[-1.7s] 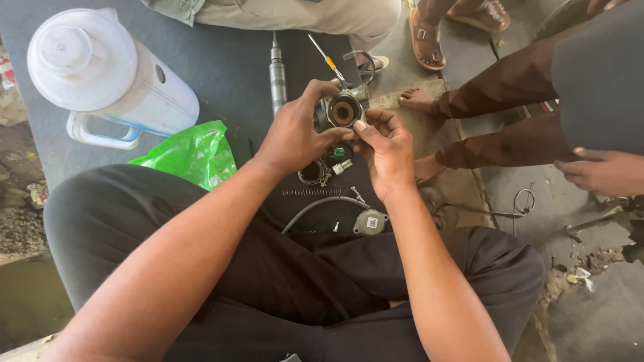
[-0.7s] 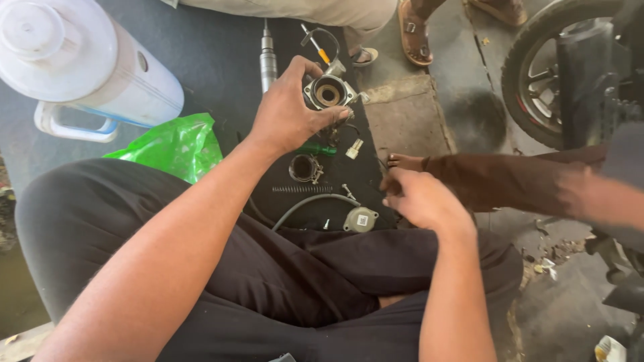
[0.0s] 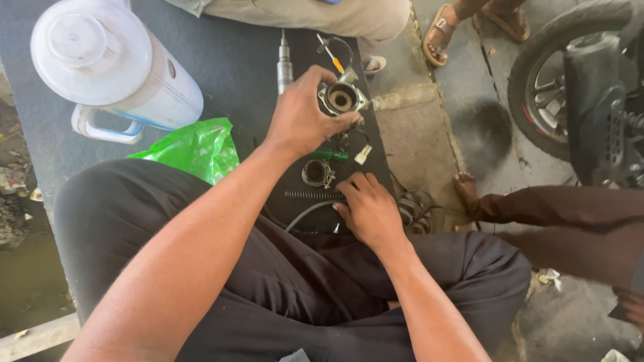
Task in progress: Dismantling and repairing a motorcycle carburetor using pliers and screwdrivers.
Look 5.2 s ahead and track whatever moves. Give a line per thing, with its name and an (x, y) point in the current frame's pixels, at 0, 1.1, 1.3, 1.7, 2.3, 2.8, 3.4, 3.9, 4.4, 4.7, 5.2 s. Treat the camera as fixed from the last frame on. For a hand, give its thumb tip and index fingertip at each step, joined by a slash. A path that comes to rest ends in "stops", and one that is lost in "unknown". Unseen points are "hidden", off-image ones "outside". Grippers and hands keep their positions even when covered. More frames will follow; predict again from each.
metal carburetor body: (340, 100) (348, 104) (350, 106) (348, 106) (353, 112) (360, 119) stops
long coil spring: (313, 195) (389, 96) (383, 97) (361, 100) (365, 130) (365, 121) (367, 119) (369, 122) (377, 115) (377, 114) (376, 120)
left hand: (356, 117)/(332, 84) (357, 130)/(349, 82) (357, 131)/(355, 78) (356, 131)/(354, 76) (360, 139)/(350, 97) (364, 140)/(360, 102) (366, 136)/(360, 97) (366, 137)/(359, 97) (368, 139)/(360, 91) (360, 136)/(358, 93) (361, 140)/(359, 91)
right hand: (338, 208)/(340, 188) (411, 107)/(417, 88) (406, 104)/(412, 84) (373, 114)/(377, 72) (367, 113)/(377, 112) (370, 122)/(380, 126) (370, 115)/(381, 118) (371, 121)/(384, 119) (374, 165)/(363, 136) (372, 171)/(353, 123) (363, 173)/(352, 120)

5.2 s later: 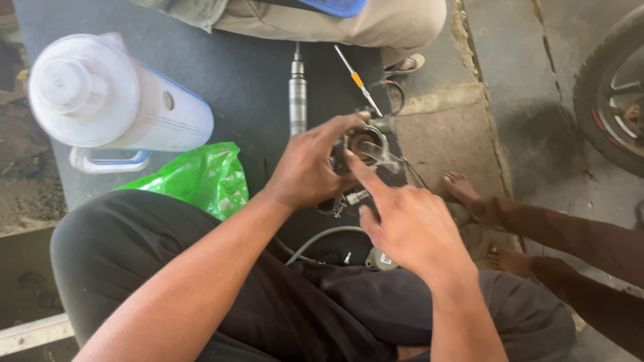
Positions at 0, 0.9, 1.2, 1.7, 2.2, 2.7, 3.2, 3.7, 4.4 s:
metal carburetor body: (364, 147) (349, 144) (346, 145) (354, 148) (352, 155) (353, 159) (354, 151) (350, 147) (349, 148)
long coil spring: (380, 156) (354, 124) (359, 127) (363, 135) (374, 142) (369, 151) (362, 150) hidden hidden
round gray carburetor cap: (381, 258) (385, 257) (398, 243) (423, 232) (420, 139) (399, 142) (383, 147) (371, 145) (369, 143)
left hand: (367, 175)/(362, 123) (357, 166)/(351, 119) (360, 163)/(349, 122) (359, 150)/(360, 123) (364, 159)/(367, 135) (369, 162)/(370, 141) (373, 175)/(369, 131) (368, 169)/(355, 113) (369, 168)/(359, 118)
right hand: (367, 213)/(356, 152) (379, 272)/(397, 239) (389, 260)/(410, 228) (465, 245)/(420, 194) (439, 157)/(437, 99) (403, 168)/(402, 117) (384, 175)/(381, 126) (376, 172)/(373, 121) (370, 171)/(363, 123)

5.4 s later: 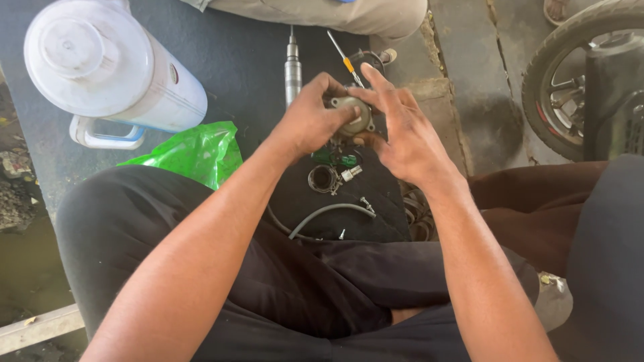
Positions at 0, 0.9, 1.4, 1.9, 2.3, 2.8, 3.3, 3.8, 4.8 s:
metal carburetor body: (347, 129) (350, 120) (347, 123) (346, 123) (346, 120) (344, 121) (344, 119) (341, 114) (342, 113)
round gray carburetor cap: (351, 116) (352, 107) (350, 106) (347, 106) (346, 102) (346, 103) (344, 101) (341, 97) (341, 94)
small silver screw: (363, 200) (363, 150) (362, 113) (352, 107) (351, 104) (352, 109) (352, 105) stops
left hand: (358, 111)/(345, 97) (348, 101)/(338, 91) (351, 101)/(339, 92) (347, 100)/(334, 93) (346, 95)/(333, 92) (344, 94)/(333, 89) (344, 95)/(333, 89) (343, 93)/(337, 80) (342, 91)/(337, 79)
right hand: (364, 143)/(368, 65) (368, 187)/(370, 179) (373, 120)/(373, 108) (369, 120)/(367, 102) (361, 120)/(365, 93) (360, 116)/(368, 103) (361, 119)/(364, 96) (357, 114)/(367, 104) (359, 110)/(364, 99)

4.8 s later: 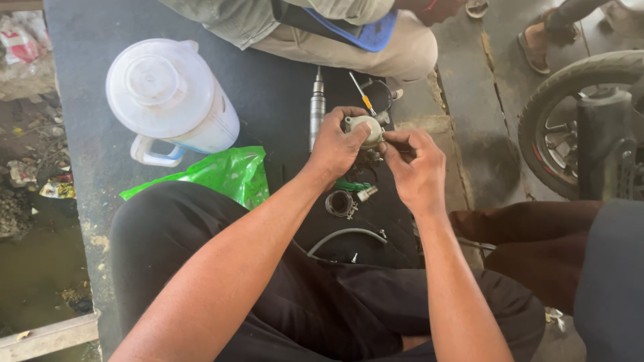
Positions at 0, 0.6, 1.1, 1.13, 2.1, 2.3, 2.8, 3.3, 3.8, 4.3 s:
metal carburetor body: (366, 147) (369, 155) (377, 160) (379, 162) (380, 173) (380, 170) (377, 160) (374, 150) (384, 153) (381, 153)
round gray carburetor cap: (366, 130) (370, 141) (377, 150) (378, 152) (382, 164) (381, 161) (378, 151) (374, 142) (383, 143) (381, 144)
small silver screw: (382, 232) (382, 232) (384, 208) (385, 206) (388, 160) (386, 153) hidden hidden hidden hidden
thin screwdriver with orange band: (366, 102) (366, 102) (366, 102) (366, 102) (366, 102) (366, 102) (366, 102) (366, 102) (366, 102) (398, 91)
left hand: (368, 128)/(363, 116) (373, 138)/(369, 125) (383, 158)/(381, 136) (382, 161)/(381, 137) (392, 182)/(391, 150) (390, 179)/(391, 148) (388, 159)/(386, 129) stops
right hand: (384, 146)/(389, 136) (387, 169)/(395, 157) (381, 229)/(383, 221) (384, 227)/(388, 219) (390, 162)/(394, 154) (389, 158)/(394, 151) (376, 135)/(387, 131) (376, 129)/(382, 122) (379, 89)/(390, 95) (414, 101)/(417, 95)

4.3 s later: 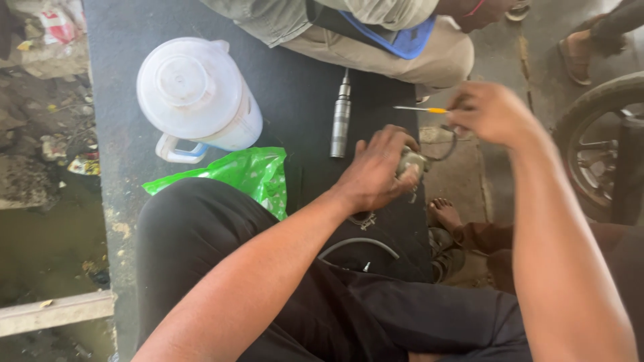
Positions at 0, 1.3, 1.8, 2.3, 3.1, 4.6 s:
round gray carburetor cap: (412, 164) (404, 149) stops
thin screwdriver with orange band: (437, 111) (433, 126) (429, 124) (429, 118) (434, 118) (426, 122)
left hand: (416, 179)/(415, 146) (411, 154)/(403, 131) stops
right hand: (449, 118)/(452, 111) (450, 110)/(442, 106) (432, 109)/(449, 95) (415, 110)/(428, 101) (408, 119)/(411, 110) (412, 117)/(415, 106)

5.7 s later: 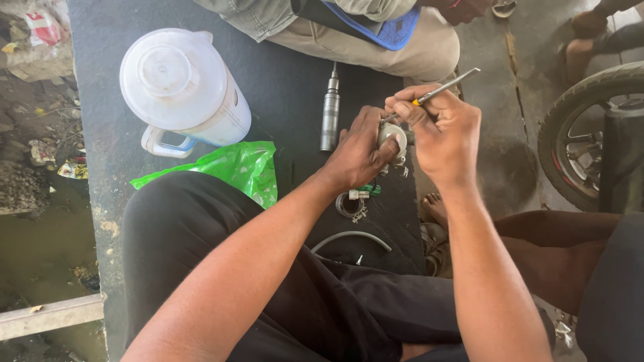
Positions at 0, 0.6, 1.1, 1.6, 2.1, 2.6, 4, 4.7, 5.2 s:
thin screwdriver with orange band: (417, 102) (457, 134) (447, 144) (434, 139) (437, 141) (434, 140) (434, 135) (436, 140) (471, 158)
right hand: (394, 101)/(395, 96) (442, 130)/(449, 111) (437, 142)/(444, 127) (414, 142)/(419, 135) (419, 137)/(429, 130) (419, 134)/(435, 127) (418, 129)/(427, 127) (422, 134)/(423, 127) (473, 150)/(472, 129)

